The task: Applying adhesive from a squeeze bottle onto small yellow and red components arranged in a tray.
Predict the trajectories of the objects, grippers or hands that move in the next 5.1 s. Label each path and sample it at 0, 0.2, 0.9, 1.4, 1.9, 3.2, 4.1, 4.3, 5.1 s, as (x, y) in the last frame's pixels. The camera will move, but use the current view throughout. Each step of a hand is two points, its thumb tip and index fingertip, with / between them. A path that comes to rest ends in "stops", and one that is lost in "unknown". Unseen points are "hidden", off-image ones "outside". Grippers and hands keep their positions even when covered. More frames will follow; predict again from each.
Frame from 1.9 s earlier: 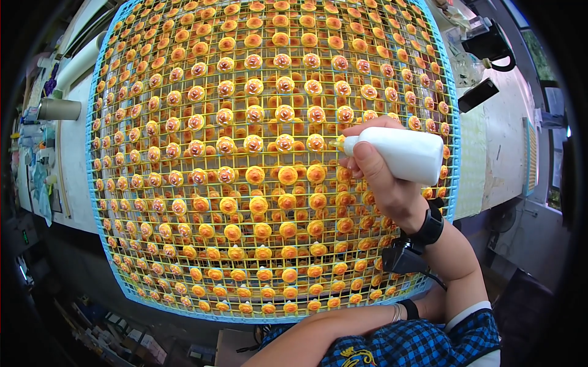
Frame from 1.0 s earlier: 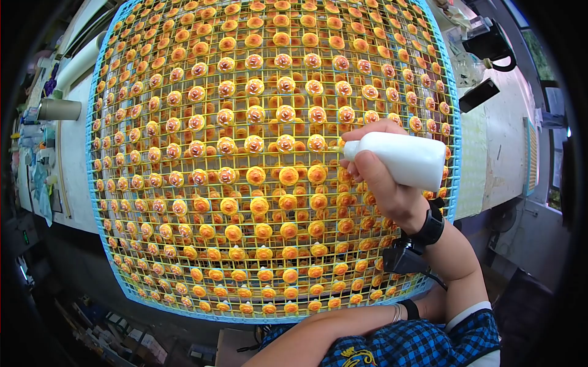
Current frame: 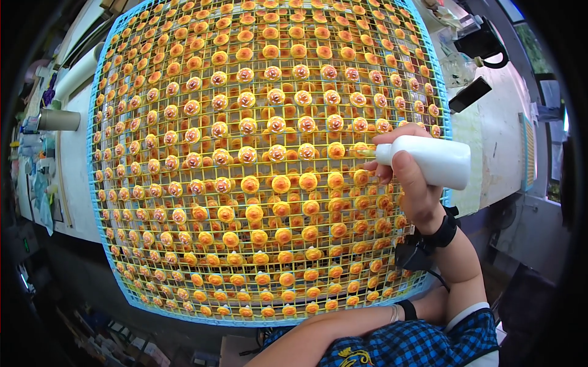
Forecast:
white plastic squeeze bottle: (430, 161) (419, 162) (405, 162) (407, 163) (407, 163) (410, 163) stops
right hand: (393, 156)/(388, 145) (381, 160)/(379, 148) (363, 166)/(365, 152) (367, 164)/(366, 155) (366, 165)/(367, 156) (371, 163)/(372, 158) (373, 157)/(376, 157) (375, 157)/(378, 157) (374, 156)/(376, 150)

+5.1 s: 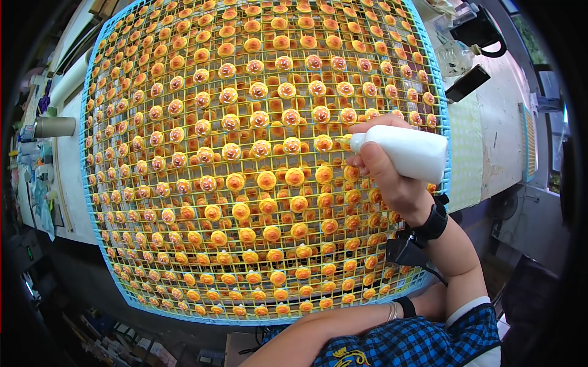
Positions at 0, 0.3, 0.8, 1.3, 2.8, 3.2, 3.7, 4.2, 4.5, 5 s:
white plastic squeeze bottle: (405, 151) (401, 151) (406, 150) (404, 153) (407, 151) (407, 151) (408, 152) (400, 158) (400, 157) (418, 159)
right hand: (363, 148)/(365, 142) (357, 151)/(360, 140) (363, 148)/(364, 138) (357, 153)/(359, 144) (363, 149)/(364, 144) (362, 149)/(365, 143) (363, 149)/(367, 141) (355, 163)/(356, 144) (355, 161)/(356, 145) (373, 158)/(370, 147)

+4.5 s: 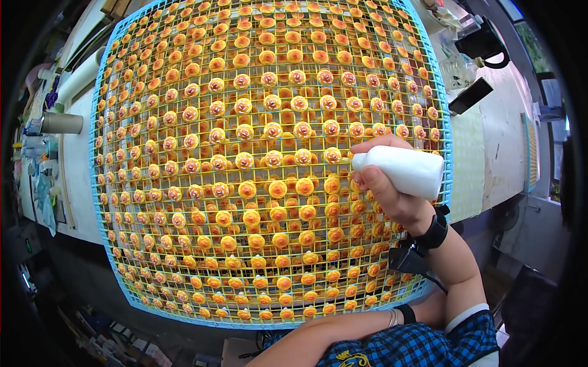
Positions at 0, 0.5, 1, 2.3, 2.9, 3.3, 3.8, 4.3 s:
white plastic squeeze bottle: (404, 170) (421, 172) (423, 164) (407, 206) (334, 199) (307, 220) (310, 209) (310, 207)
left hand: (458, 308)/(460, 307) (453, 311)/(455, 311) (403, 212)/(400, 209) (381, 340)/(378, 333) (384, 342)/(379, 336) (386, 346)/(385, 339) (391, 343)/(397, 336) (391, 345)/(396, 338)
right hand: (362, 173)/(363, 158) (380, 171)/(376, 160) (400, 161)/(394, 146) (391, 206)/(356, 179) (296, 192)/(296, 179) (261, 221)/(271, 202) (266, 207)/(277, 193) (265, 206)/(276, 195)

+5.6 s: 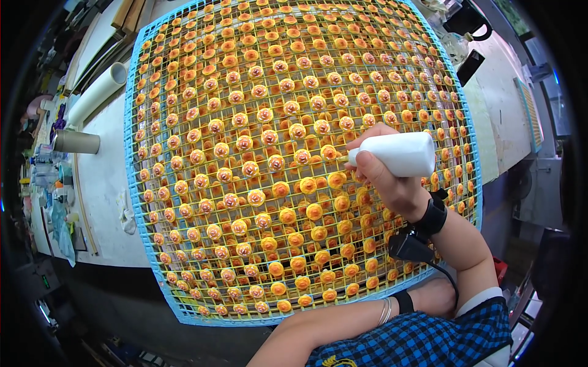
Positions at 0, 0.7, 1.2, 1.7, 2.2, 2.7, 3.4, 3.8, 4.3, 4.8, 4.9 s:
right hand: (358, 159)/(362, 157) (358, 161)/(362, 158) (361, 157)/(367, 159) (361, 152)/(369, 157) (362, 150)/(369, 153) (363, 148)/(367, 150) (360, 150)/(364, 149) (357, 154)/(360, 151) (354, 156)/(356, 156) (358, 150)/(360, 150) (359, 148)/(360, 150)

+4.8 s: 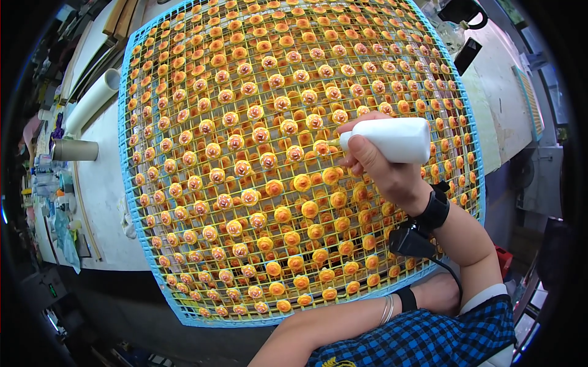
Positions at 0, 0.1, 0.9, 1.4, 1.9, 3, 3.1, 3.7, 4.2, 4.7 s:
right hand: (352, 144)/(354, 145) (352, 143)/(354, 144) (352, 147)/(354, 146) (354, 149)/(355, 149) (356, 146)/(358, 147) (357, 142)/(359, 142) (357, 142)/(360, 143) (354, 146)/(359, 147) (360, 142)/(363, 142) (363, 137)/(358, 133)

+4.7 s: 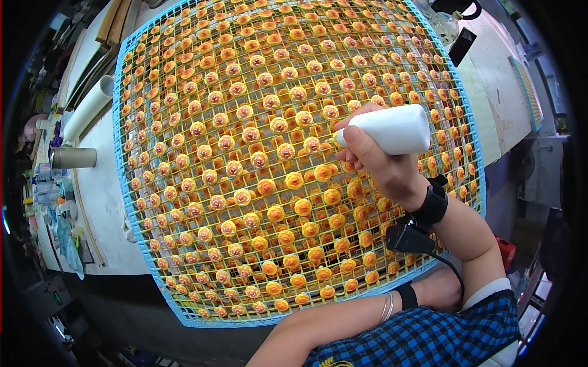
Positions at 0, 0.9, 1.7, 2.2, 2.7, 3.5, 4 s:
white plastic squeeze bottle: (389, 129) (405, 121) (383, 114) (373, 111) (389, 113) (343, 189) (339, 185)
left hand: (463, 301)/(462, 293) (456, 277)/(459, 268) (443, 175)/(442, 166) (448, 208)/(447, 200) (436, 255)/(434, 250) (457, 314)/(460, 310) (457, 310)/(457, 306)
right hand: (353, 132)/(349, 129) (377, 118)/(364, 115) (368, 110)/(347, 111) (359, 109)/(336, 113) (382, 109)/(364, 113) (299, 202)/(301, 177) (296, 200)/(296, 180)

